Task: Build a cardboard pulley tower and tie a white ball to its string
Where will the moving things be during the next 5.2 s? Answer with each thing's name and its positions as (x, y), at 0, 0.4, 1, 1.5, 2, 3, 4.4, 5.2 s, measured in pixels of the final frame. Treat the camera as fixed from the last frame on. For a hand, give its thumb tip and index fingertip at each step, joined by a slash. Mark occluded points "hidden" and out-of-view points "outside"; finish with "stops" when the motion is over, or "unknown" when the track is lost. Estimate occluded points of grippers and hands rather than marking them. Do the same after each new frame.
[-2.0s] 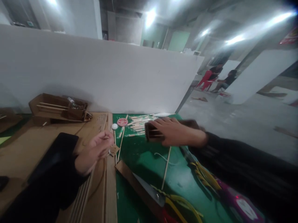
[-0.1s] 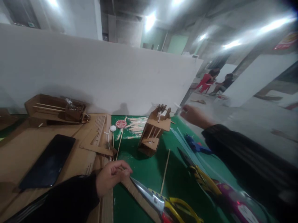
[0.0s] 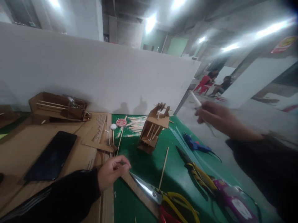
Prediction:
white tapered glue tube: (203, 111) (147, 180) (149, 164) (152, 167) (168, 172) stops
left hand: (129, 165)/(129, 169) (128, 178)/(127, 181) (133, 173)/(132, 177) (133, 173)/(132, 178) (132, 171)/(131, 177) (133, 173)/(134, 178) (131, 169)/(129, 176) (132, 171)/(136, 170)
right hand: (198, 110)/(195, 117) (142, 177)/(142, 182) (144, 162)/(145, 167) (149, 176)/(142, 163) (140, 177)/(142, 170) (137, 174)/(138, 175) (169, 149)/(170, 144) (136, 170)/(136, 175)

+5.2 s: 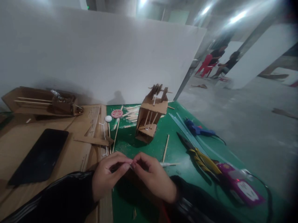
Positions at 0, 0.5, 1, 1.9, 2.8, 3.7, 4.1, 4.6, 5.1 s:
left hand: (128, 164)/(132, 163) (130, 164)/(130, 154) (129, 164)/(131, 161) (128, 169)/(130, 170) (127, 158)/(126, 163) (128, 163)/(128, 166) (130, 161)/(125, 161) (131, 164)/(131, 164) (130, 165)/(131, 160)
right hand: (132, 163)/(133, 168) (133, 160)/(133, 163) (131, 163)/(131, 166) (131, 163)/(131, 168) (134, 168)/(131, 164) (134, 163)/(134, 167) (134, 162)/(135, 166) (138, 159)/(138, 162) (134, 160)/(138, 160)

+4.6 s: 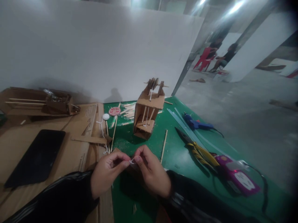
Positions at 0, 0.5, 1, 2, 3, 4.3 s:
right hand: (136, 155)/(136, 159) (131, 156)/(136, 156) (131, 159)/(129, 158) (133, 164)/(132, 154) (135, 163)/(132, 160) (136, 162)/(134, 164)

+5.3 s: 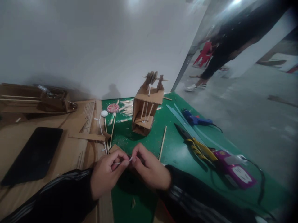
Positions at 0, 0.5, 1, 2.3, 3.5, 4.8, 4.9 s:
short white string: (128, 161) (131, 159) (130, 160) (129, 159) (130, 158) (147, 152) (147, 152)
left hand: (127, 160)/(126, 163) (127, 160)/(127, 163) (126, 160)/(125, 163) (124, 160)/(123, 165) (123, 157)/(124, 165) (122, 155)/(119, 162) (124, 157)/(122, 164)
right hand: (134, 157)/(133, 160) (136, 159)/(135, 158) (131, 167)/(131, 157) (135, 159)/(133, 163) (139, 159)/(139, 165) (151, 134)/(157, 144) (151, 135)/(157, 145)

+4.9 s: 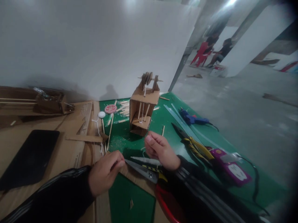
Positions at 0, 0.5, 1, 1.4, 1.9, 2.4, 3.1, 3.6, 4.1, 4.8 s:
short white string: (143, 152) (139, 153) (130, 161) (131, 159) (130, 168) (125, 159) (126, 159) (127, 160) (130, 165) (129, 158)
left hand: (121, 158)/(119, 165) (124, 172)/(122, 175) (127, 162)/(127, 163) (124, 164)/(127, 167) (125, 169)/(129, 172) (124, 154)/(122, 160) (127, 158)/(126, 153) (127, 158)/(128, 156) (127, 162)/(129, 163) (125, 159)/(129, 159)
right hand: (148, 135)/(153, 145) (146, 142)/(151, 153) (135, 155)/(141, 167) (137, 151)/(142, 158) (128, 158)/(128, 162) (128, 157)/(126, 160) (129, 158)/(128, 161) (129, 157)/(127, 159) (133, 158)/(131, 160) (130, 159)/(127, 157)

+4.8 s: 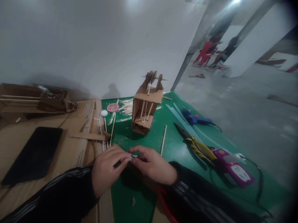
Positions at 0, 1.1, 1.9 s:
right hand: (132, 158)/(129, 155) (134, 161)/(134, 162) (133, 157)/(132, 160)

